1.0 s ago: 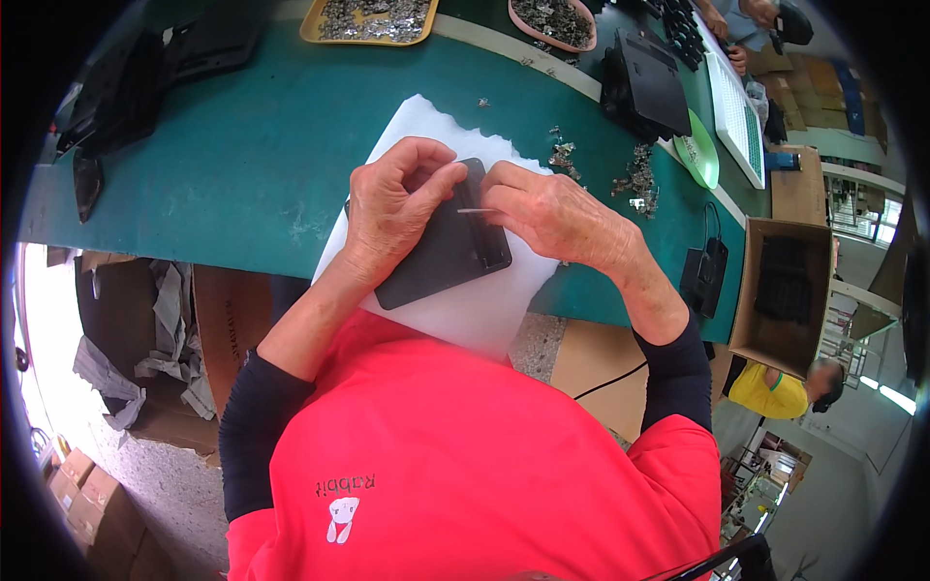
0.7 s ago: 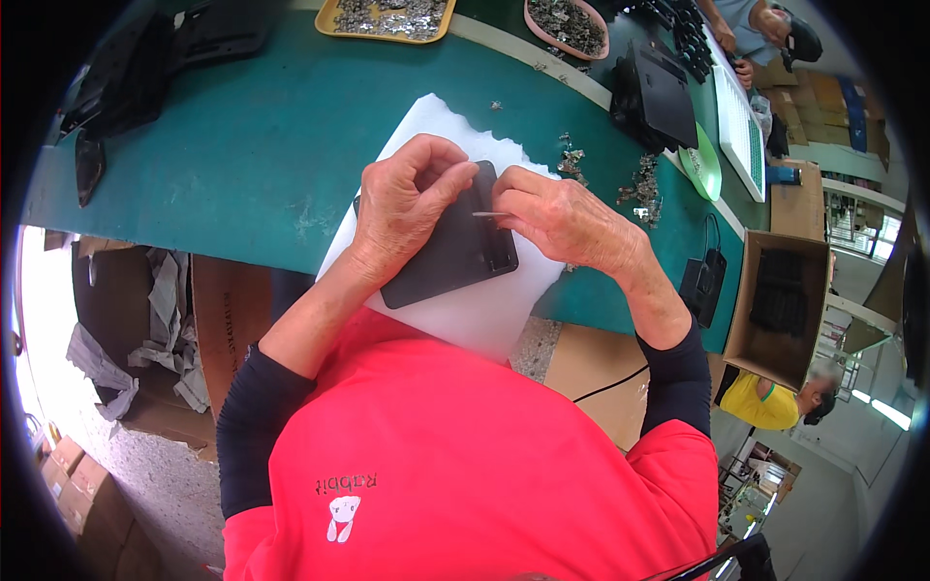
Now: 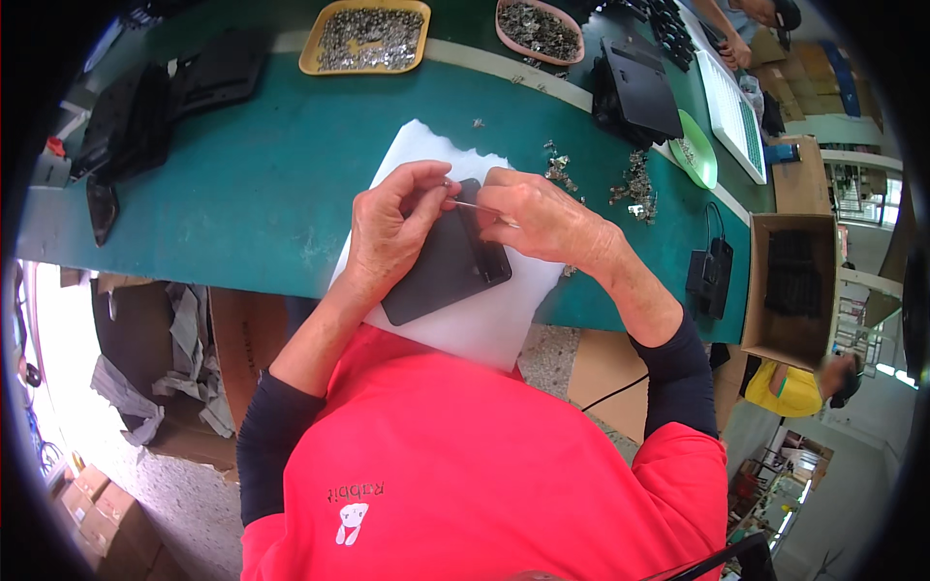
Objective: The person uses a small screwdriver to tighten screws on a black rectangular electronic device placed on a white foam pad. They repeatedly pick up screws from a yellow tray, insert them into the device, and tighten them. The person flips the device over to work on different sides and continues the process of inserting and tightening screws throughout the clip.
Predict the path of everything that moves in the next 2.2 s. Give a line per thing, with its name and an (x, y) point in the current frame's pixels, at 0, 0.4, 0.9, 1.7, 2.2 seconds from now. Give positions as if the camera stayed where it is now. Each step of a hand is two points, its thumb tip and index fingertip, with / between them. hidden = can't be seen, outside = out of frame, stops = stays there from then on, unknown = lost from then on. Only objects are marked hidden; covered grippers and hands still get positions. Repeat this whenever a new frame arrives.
small thin metal screwdriver: (471, 205) (477, 186) (483, 192) (481, 195) (500, 241)
left hand: (441, 188)/(447, 173) (441, 185)/(444, 176) (441, 194)/(439, 189) (440, 211)/(445, 194) (459, 246)/(448, 197)
right hand: (491, 230)/(494, 219) (483, 233)/(495, 223) (482, 235)/(490, 225) (480, 237)/(489, 226) (527, 265)/(513, 237)

